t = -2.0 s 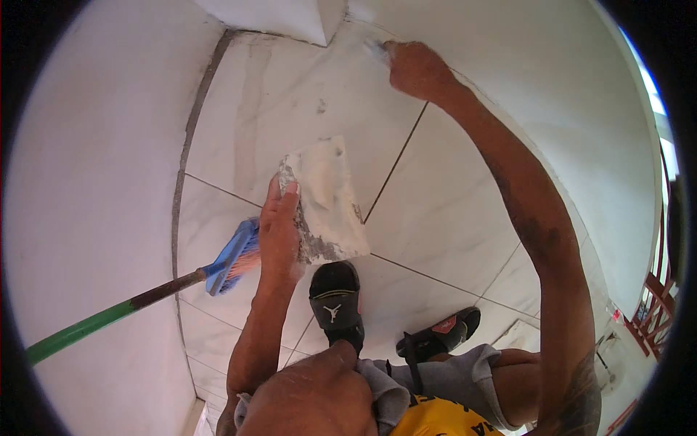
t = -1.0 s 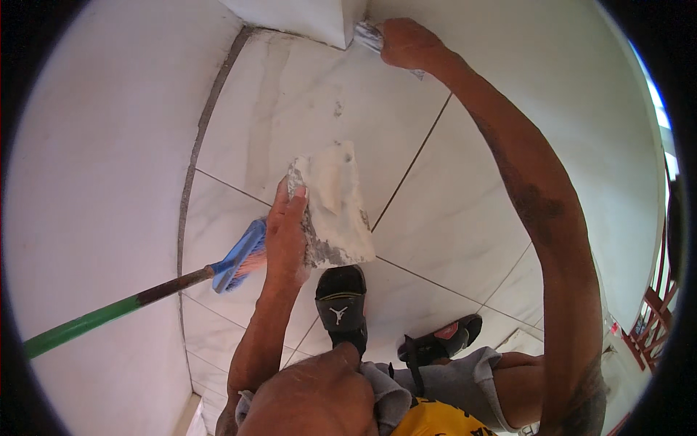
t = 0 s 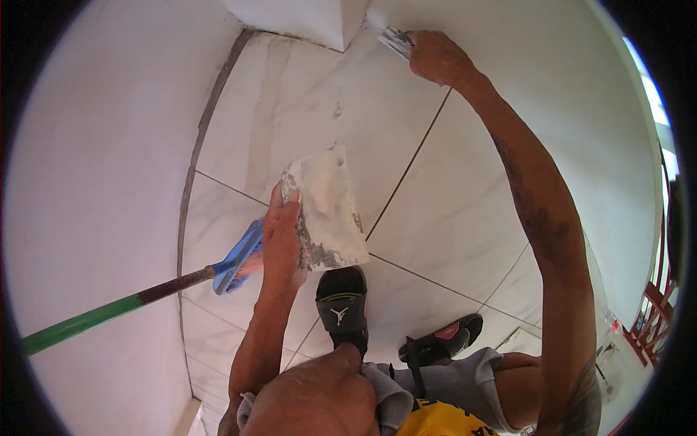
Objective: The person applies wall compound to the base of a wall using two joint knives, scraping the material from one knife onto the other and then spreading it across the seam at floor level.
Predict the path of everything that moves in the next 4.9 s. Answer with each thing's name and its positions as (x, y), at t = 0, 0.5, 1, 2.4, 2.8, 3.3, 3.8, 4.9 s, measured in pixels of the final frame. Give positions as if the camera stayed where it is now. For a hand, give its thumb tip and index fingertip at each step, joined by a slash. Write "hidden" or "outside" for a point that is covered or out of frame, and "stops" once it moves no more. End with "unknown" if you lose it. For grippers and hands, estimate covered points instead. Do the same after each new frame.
joint knife heaped with white compound: (325, 208) (331, 206) (338, 197) (328, 204) (325, 203) (318, 204) (312, 207) (320, 205)
dark steel joint knife with thin smears: (399, 44) (366, 90) (488, 97) (430, 67) (421, 63) (401, 62) (372, 76) (470, 77)
left hand: (300, 192)/(304, 175) (302, 189)/(304, 171) (309, 180)/(312, 160) (298, 188)/(300, 169) (297, 189)/(294, 172) (289, 192)/(285, 176) (287, 194)/(291, 174) (291, 190)/(293, 169)
right hand: (414, 54)/(405, 46) (396, 91)/(382, 81) (489, 92)/(488, 91) (426, 83)/(425, 64) (416, 78)/(416, 61) (401, 76)/(402, 62) (401, 93)/(389, 77) (484, 100)/(478, 82)

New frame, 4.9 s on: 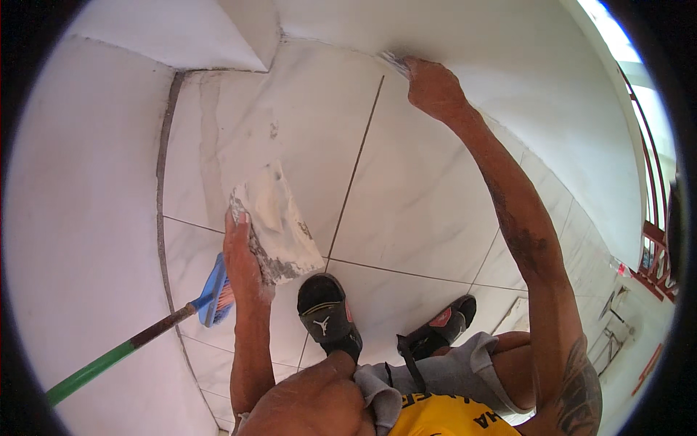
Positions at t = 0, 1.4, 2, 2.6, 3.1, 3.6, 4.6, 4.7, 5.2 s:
joint knife heaped with white compound: (274, 225) (274, 225) (275, 223) (326, 194) (466, 195) (433, 220) (354, 232) (355, 231) (339, 232)
dark steel joint knife with thin smears: (399, 64) (346, 48) (320, 44) (447, 114) (525, 305) (510, 246) (511, 166) (508, 163) (493, 151)
left hand: (242, 217)/(244, 196) (244, 217)/(244, 201) (241, 216)/(245, 198) (296, 180)/(307, 161) (430, 193)/(448, 181) (424, 191)/(433, 178) (334, 216)/(332, 193) (334, 216)/(331, 193) (317, 218)/(312, 195)
right hand: (417, 83)/(408, 67) (367, 66)/(356, 52) (338, 62)/(330, 51) (465, 127)/(453, 116) (526, 301)/(551, 300) (512, 256)/(516, 246) (520, 163)/(515, 157) (516, 159)/(510, 154) (501, 146)/(497, 143)

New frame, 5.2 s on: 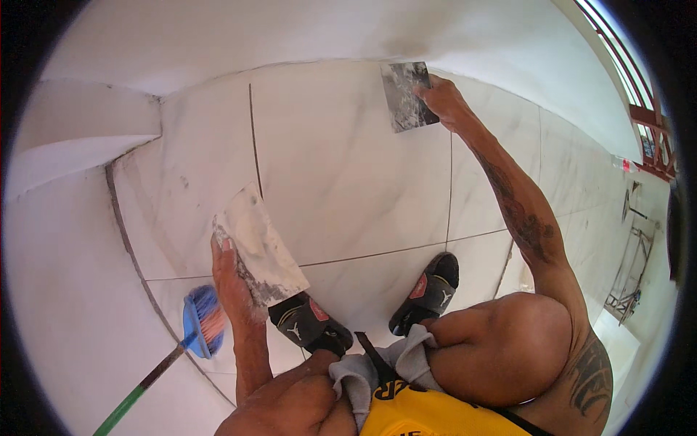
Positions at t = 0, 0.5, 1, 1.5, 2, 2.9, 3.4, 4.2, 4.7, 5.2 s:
joint knife heaped with white compound: (258, 246) (253, 250) (248, 253) (244, 256) (236, 257) (237, 190) (232, 206) (232, 238) (232, 246) (236, 248)
dark steel joint knife with thin smears: (409, 96) (387, 94) (362, 92) (343, 93) (311, 95) (303, 179) (386, 127) (391, 81) (432, 93) (430, 102)
left hand: (227, 243)/(227, 223) (222, 247)/(222, 229) (217, 251)/(218, 231) (212, 253)/(213, 234) (205, 255)/(208, 235) (204, 182)/(222, 164) (199, 201)/(212, 182) (198, 235)/(206, 217) (201, 242)/(209, 224) (205, 244)/(210, 226)
right hand: (414, 88)/(411, 86) (393, 85)/(392, 83) (367, 84)/(366, 81) (344, 85)/(342, 80) (314, 87)/(313, 83) (344, 181)/(309, 163) (398, 131)/(397, 125) (409, 90)/(391, 75) (441, 85)/(440, 82) (436, 92)/(431, 91)

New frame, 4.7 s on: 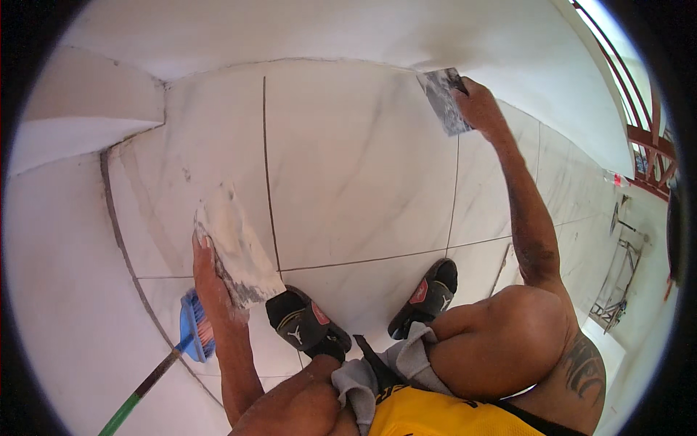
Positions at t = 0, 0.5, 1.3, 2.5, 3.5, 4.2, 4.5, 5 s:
joint knife heaped with white compound: (237, 245) (241, 247) (240, 250) (232, 254) (226, 260) (222, 259) (212, 240) (274, 200)
dark steel joint knife with thin smears: (445, 100) (441, 108) (419, 102) (381, 95) (337, 90) (309, 89) (284, 131) (337, 214)
left hand: (204, 240)/(212, 220) (209, 242)/(213, 222) (206, 245)/(213, 224) (196, 253)/(204, 233) (192, 258)/(201, 239) (187, 257)/(197, 238) (193, 237)/(201, 219) (243, 190)/(260, 170)
right hand: (456, 93)/(454, 90) (448, 99)/(443, 97) (427, 91)/(421, 88) (388, 83)/(383, 83) (342, 76)/(339, 79) (312, 77)/(316, 83) (305, 114)/(307, 115) (370, 230)/(339, 218)

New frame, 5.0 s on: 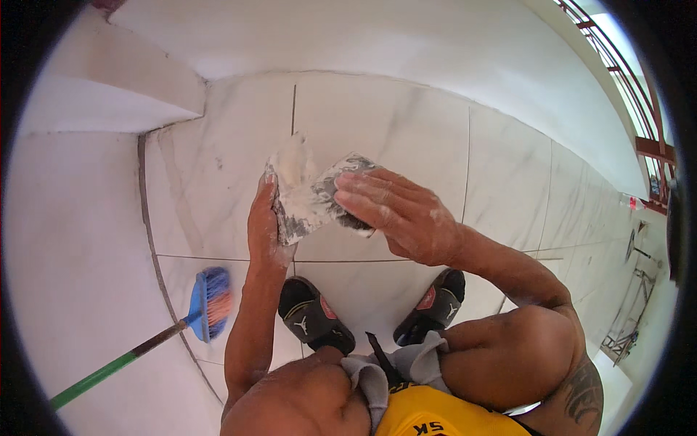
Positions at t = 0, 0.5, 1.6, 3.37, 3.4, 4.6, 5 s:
joint knife heaped with white compound: (296, 190) (307, 186) (292, 217) (274, 229) (273, 228) (267, 226) (255, 186)
dark steel joint knife with thin smears: (348, 194) (427, 188) (397, 96) (364, 93) (361, 92) (382, 94) (396, 123)
left hand: (269, 177)/(286, 163) (282, 167)/(296, 155) (263, 205)/(272, 191) (244, 215)/(253, 198) (244, 216)/(252, 199) (236, 214)/(246, 198) (225, 184)/(232, 168)
right hand: (377, 214)/(349, 193) (444, 204)/(429, 189) (392, 111)/(385, 88) (359, 109)/(353, 85) (357, 107)/(351, 84) (391, 108)/(384, 93) (408, 119)/(407, 116)

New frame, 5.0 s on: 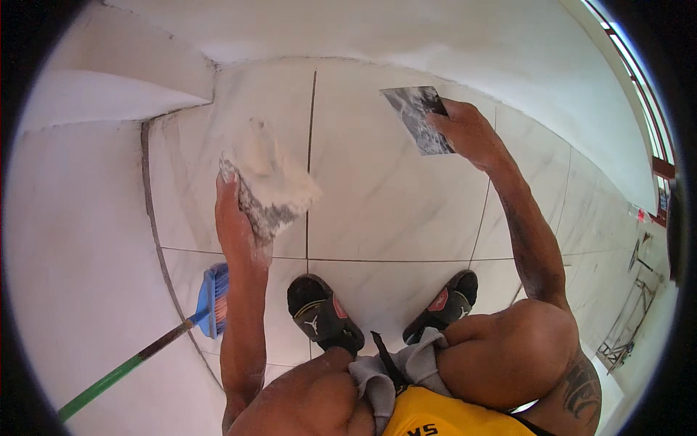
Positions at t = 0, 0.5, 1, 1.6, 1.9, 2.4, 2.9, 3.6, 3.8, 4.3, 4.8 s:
joint knife heaped with white compound: (267, 182) (268, 162) (256, 138) (259, 127) (233, 129) (229, 163) (236, 164) (238, 169) (247, 167) stops
dark steel joint knife with thin smears: (419, 119) (403, 80) (396, 123) (329, 226) (374, 183) (397, 89) (392, 100) (408, 117) (449, 96) (453, 101) (453, 93)
left hand: (234, 180)/(241, 161) (231, 168)/(239, 148) (230, 155)/(231, 138) (227, 148)/(235, 129) (204, 155)/(207, 132) (201, 188)/(208, 164) (208, 187)/(213, 163) (208, 193)/(215, 168) (213, 194)/(220, 168) unknown
right hand: (433, 116)/(431, 112) (418, 96)/(410, 82) (409, 120)/(410, 123) (356, 245)/(326, 214) (394, 196)/(367, 167) (403, 102)/(396, 81) (405, 110)/(395, 91) (425, 124)/(410, 106) (455, 114)/(441, 91) (448, 115)/(443, 90) (449, 108)/(446, 83)

